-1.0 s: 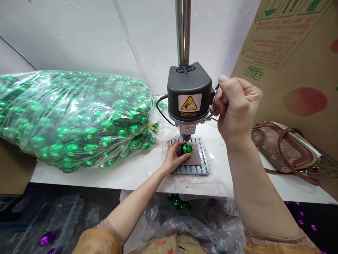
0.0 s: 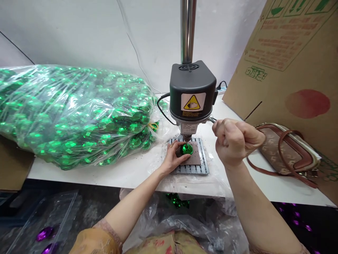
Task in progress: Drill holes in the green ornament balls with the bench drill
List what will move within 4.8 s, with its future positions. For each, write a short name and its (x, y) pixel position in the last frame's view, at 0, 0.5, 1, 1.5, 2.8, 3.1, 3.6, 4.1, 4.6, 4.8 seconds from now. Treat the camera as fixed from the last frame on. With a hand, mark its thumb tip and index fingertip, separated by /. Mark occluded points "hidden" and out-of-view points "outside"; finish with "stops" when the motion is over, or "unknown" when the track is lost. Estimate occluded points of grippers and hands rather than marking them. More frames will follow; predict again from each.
shiny green ornament ball: (187, 150) (187, 149) (187, 150) (185, 187) hidden hidden hidden hidden hidden hidden
shiny green ornament ball: hidden hidden hidden hidden (164, 127) (164, 139) (179, 145) (185, 147) (186, 149) (187, 150)
metal drill feed lever: (215, 122) (214, 124) (214, 124) (215, 118) (213, 113) (214, 116) stops
left hand: (191, 154)/(185, 145) (190, 154)/(185, 145) (191, 154)/(185, 144) (191, 197)/(186, 180) (169, 128)/(169, 124) (160, 135)/(162, 132) (179, 144)/(176, 139) (186, 150)/(182, 142) (191, 154)/(186, 144) (191, 155)/(186, 144)
right hand: (223, 123)/(233, 143) (220, 134)/(229, 149) (219, 133)/(229, 150) (223, 82)/(233, 114) (227, 86)/(232, 116) (227, 86)/(233, 115) (227, 84)/(231, 114) (230, 80)/(233, 113) (227, 84)/(232, 115) (227, 85)/(232, 117)

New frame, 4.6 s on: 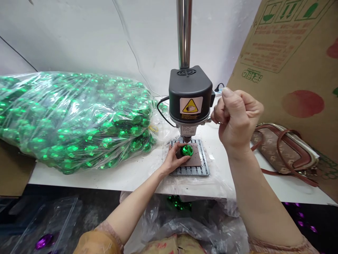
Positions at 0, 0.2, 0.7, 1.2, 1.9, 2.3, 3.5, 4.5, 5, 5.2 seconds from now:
shiny green ornament ball: (187, 151) (187, 151) (187, 151) (188, 152) (187, 151) (181, 156) hidden hidden hidden hidden
shiny green ornament ball: hidden hidden hidden hidden hidden hidden (162, 130) (164, 128) (172, 143) (172, 142)
left hand: (192, 156)/(187, 146) (191, 157)/(186, 146) (192, 157)/(186, 146) (191, 157)/(185, 146) (191, 157)/(186, 146) (185, 162)/(181, 152) (141, 136)/(142, 136) (169, 126)/(168, 125) (171, 142)/(169, 137) (172, 141)/(169, 136)
right hand: (223, 88)/(229, 116) (222, 89)/(229, 119) (223, 119)/(234, 141) (220, 132)/(229, 147) (218, 131)/(228, 149) (220, 87)/(228, 112) (219, 87)/(230, 114) (222, 88)/(228, 114) stops

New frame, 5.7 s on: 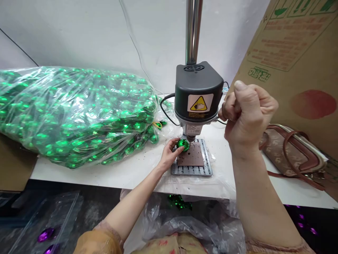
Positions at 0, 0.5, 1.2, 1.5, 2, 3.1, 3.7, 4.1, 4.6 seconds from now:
shiny green ornament ball: (183, 145) (188, 148) (190, 151) (190, 150) (190, 151) (189, 151) hidden hidden hidden
metal drill feed lever: (220, 116) (221, 117) (220, 120) (220, 121) (219, 123) (221, 120) (219, 119) stops
left hand: (184, 146)/(180, 139) (191, 153)/(185, 142) (194, 156)/(189, 145) (194, 156)/(188, 144) (194, 157)/(189, 145) (194, 155)/(187, 146) (185, 194)/(190, 188) (167, 128)/(172, 126) unknown
right hand: (236, 81)/(241, 113) (237, 80)/(240, 112) (238, 96)/(240, 125) (234, 116)/(243, 140) (229, 129)/(239, 147) (232, 92)/(241, 122) (235, 89)/(242, 117) (235, 91)/(241, 119) (235, 89)/(240, 120)

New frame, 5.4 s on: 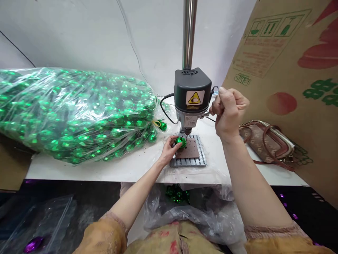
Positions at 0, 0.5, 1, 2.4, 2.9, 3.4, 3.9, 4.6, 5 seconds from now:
shiny green ornament ball: (181, 143) (187, 146) (186, 141) (184, 136) (182, 189) hidden hidden hidden hidden
open clear plastic bag: (187, 209) (187, 209) (187, 209) (187, 209) (187, 209) (195, 215) (189, 218) (198, 245) (191, 243)
left hand: (183, 142)/(178, 138) (191, 148)/(185, 139) (190, 148)/(186, 140) (189, 148)/(183, 141) (183, 213)/(189, 205) (180, 216)/(175, 211) (170, 231)/(169, 228) (164, 191)/(159, 190) (172, 242)/(163, 235)
right hand: (219, 87)/(225, 109) (220, 86)/(223, 109) (218, 106)/(226, 126) (217, 87)/(225, 106) (220, 86)/(229, 105) (219, 86)/(227, 105) (220, 80)/(221, 100) (214, 75)/(218, 93) (218, 84)/(222, 102)

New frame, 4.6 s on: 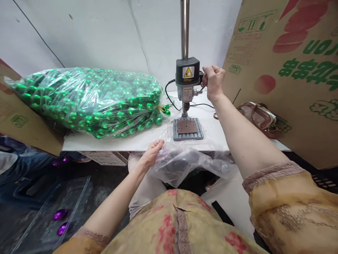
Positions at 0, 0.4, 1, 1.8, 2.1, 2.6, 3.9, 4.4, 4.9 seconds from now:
shiny green ornament ball: (167, 113) (167, 113) (167, 113) (169, 112) (169, 111) (173, 117) (186, 121) stops
metal drill feed lever: (202, 89) (201, 88) (199, 85) (197, 82) (197, 81) (198, 83) (198, 81) (197, 84) (197, 86)
open clear plastic bag: (189, 165) (185, 172) (175, 152) stops
left hand: (167, 140)/(163, 148) (172, 179)/(166, 180) (160, 123)/(155, 119) (167, 112)/(171, 111) (171, 115)/(171, 109) (173, 114)/(173, 113) (190, 125)/(187, 118) stops
right hand: (201, 57)/(206, 72) (202, 62)/(207, 75) (200, 64)/(205, 81) (201, 65)/(206, 82) (201, 64)/(207, 81) (202, 64)/(207, 80) (202, 60)/(209, 79) (202, 72)/(210, 89) (203, 79)/(210, 97)

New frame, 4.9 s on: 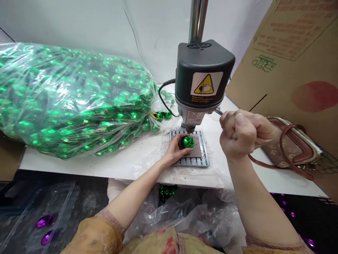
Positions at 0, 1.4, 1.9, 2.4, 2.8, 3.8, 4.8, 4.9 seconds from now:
shiny green ornament ball: (189, 143) (171, 201) hidden hidden hidden hidden hidden hidden
shiny green ornament ball: (167, 115) (167, 115) (167, 115) (169, 114) (174, 128) (171, 123) (183, 135) (182, 135)
metal drill feed lever: (221, 114) (225, 108) (224, 105) (225, 102) (225, 105) (225, 106) stops
left hand: (193, 148)/(187, 136) (167, 214)/(179, 201) (162, 128)/(168, 127) (169, 121)/(170, 114) (166, 129)/(169, 125) (175, 123)/(177, 118) (184, 141)/(180, 129) (183, 139)/(179, 128)
right hand: (244, 112)/(243, 137) (246, 73)/(253, 104) (245, 74)/(250, 106) (243, 73)/(248, 107) (245, 73)/(249, 107) (247, 73)/(250, 106) (252, 68)/(250, 108) (252, 69)/(250, 108)

